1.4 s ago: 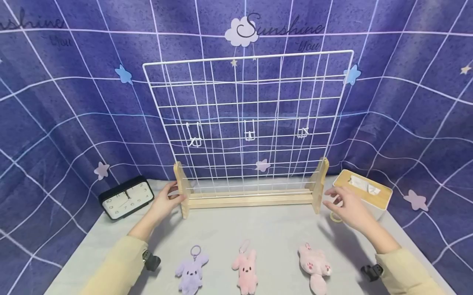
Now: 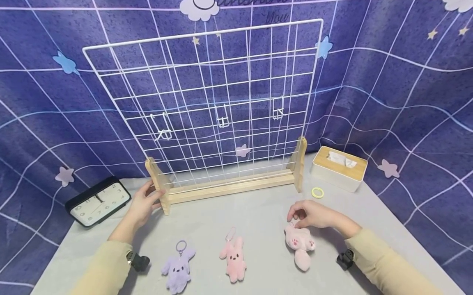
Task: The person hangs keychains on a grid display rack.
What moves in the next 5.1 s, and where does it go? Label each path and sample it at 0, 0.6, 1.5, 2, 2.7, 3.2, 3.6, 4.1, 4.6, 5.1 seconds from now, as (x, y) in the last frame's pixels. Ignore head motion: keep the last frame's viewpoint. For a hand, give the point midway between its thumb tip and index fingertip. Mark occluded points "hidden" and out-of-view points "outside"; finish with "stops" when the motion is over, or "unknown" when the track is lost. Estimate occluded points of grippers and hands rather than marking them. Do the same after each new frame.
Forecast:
pale pink plush keychain with tail: (299, 243) (299, 243) (299, 244) (299, 242) (291, 221) (284, 196) (282, 179) (287, 161) (284, 147) (282, 142)
right hand: (288, 225) (290, 225) (291, 223) (288, 216) (283, 197) (279, 175) (279, 158) (285, 137) (283, 122) (282, 114)

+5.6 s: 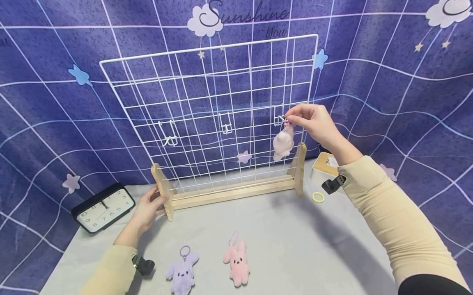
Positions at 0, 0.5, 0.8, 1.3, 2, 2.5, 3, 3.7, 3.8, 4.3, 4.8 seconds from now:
right hand: (281, 118) (278, 119) (278, 118) (278, 118) (288, 128) (282, 157) (252, 194) (236, 229) (234, 229) (230, 229) (230, 232)

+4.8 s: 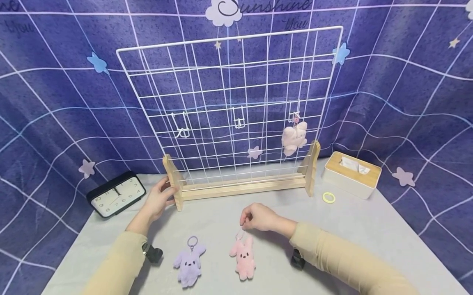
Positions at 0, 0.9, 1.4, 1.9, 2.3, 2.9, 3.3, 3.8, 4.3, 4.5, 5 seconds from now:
pink bunny plush keychain: (245, 257) (244, 258) (244, 258) (245, 248) (244, 241) (243, 232) (244, 220) (245, 208) (246, 193) (244, 189) (243, 176)
right hand: (238, 227) (239, 224) (235, 222) (233, 213) (233, 209) (233, 203) (234, 197) (236, 184) (237, 166) (236, 159) (236, 144)

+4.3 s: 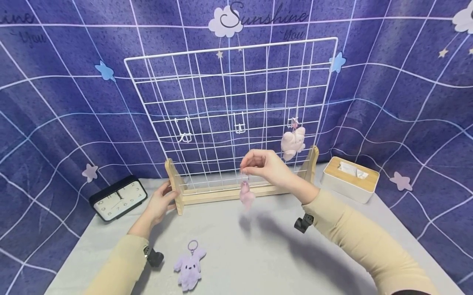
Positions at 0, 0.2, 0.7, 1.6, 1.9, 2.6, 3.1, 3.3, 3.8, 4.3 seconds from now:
pink bunny plush keychain: (246, 195) (245, 191) (244, 178) (244, 155) stops
right hand: (237, 169) (237, 162) (236, 147) (236, 126) (236, 126) (237, 126) (237, 127) (237, 127) (238, 131) (239, 145)

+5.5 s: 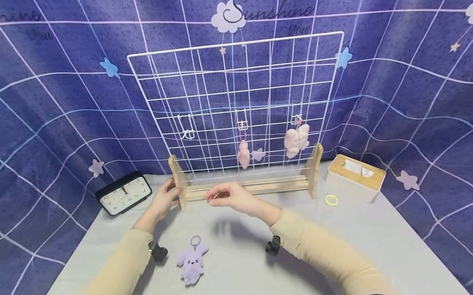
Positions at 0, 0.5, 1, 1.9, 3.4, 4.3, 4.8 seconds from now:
purple bunny plush keychain: (192, 264) (192, 264) (192, 264) (192, 263) (192, 263) (197, 244) (199, 227)
right hand: (202, 202) (192, 218) (189, 234) (191, 240) (190, 237) (188, 222) (187, 207)

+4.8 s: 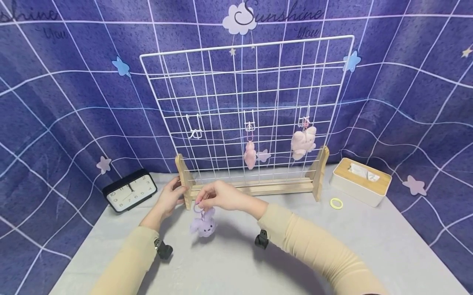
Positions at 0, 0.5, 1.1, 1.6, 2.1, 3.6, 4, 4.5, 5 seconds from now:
purple bunny plush keychain: (204, 225) (198, 208) (191, 187) (189, 172) (186, 165) (194, 159) stops
left hand: (181, 181) (181, 181) (180, 182) (179, 181) (180, 182) (181, 181) (181, 181) (180, 182) (177, 195)
right hand: (194, 206) (189, 185) (187, 161) (189, 146) (186, 140) (192, 138) (194, 138) (194, 157) (210, 184)

